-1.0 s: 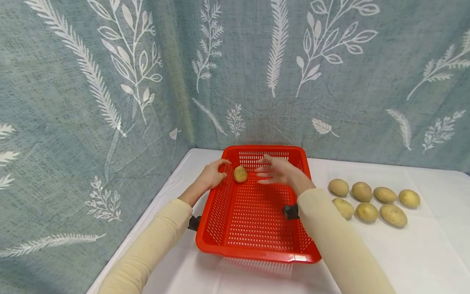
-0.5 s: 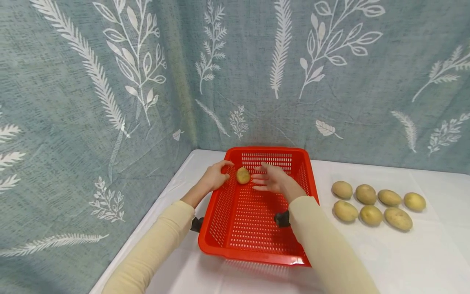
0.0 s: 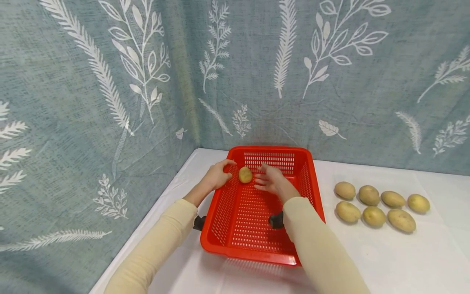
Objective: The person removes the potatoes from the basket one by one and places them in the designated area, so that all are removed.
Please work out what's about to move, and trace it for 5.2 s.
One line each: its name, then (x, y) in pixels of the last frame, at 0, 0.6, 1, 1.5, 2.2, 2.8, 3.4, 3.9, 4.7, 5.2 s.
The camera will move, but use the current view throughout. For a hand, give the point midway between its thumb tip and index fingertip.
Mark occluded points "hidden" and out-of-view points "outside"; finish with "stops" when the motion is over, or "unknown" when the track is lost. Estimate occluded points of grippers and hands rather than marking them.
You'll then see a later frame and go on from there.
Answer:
small yellow potato: (245, 175) (245, 175) (245, 175) (244, 179) (244, 180) (253, 177) (266, 167) (287, 152) (331, 147) (359, 154)
right hand: (251, 165) (249, 165) (241, 165) (235, 172) (234, 175) (243, 173) (255, 162) (275, 148) (318, 142) (346, 149)

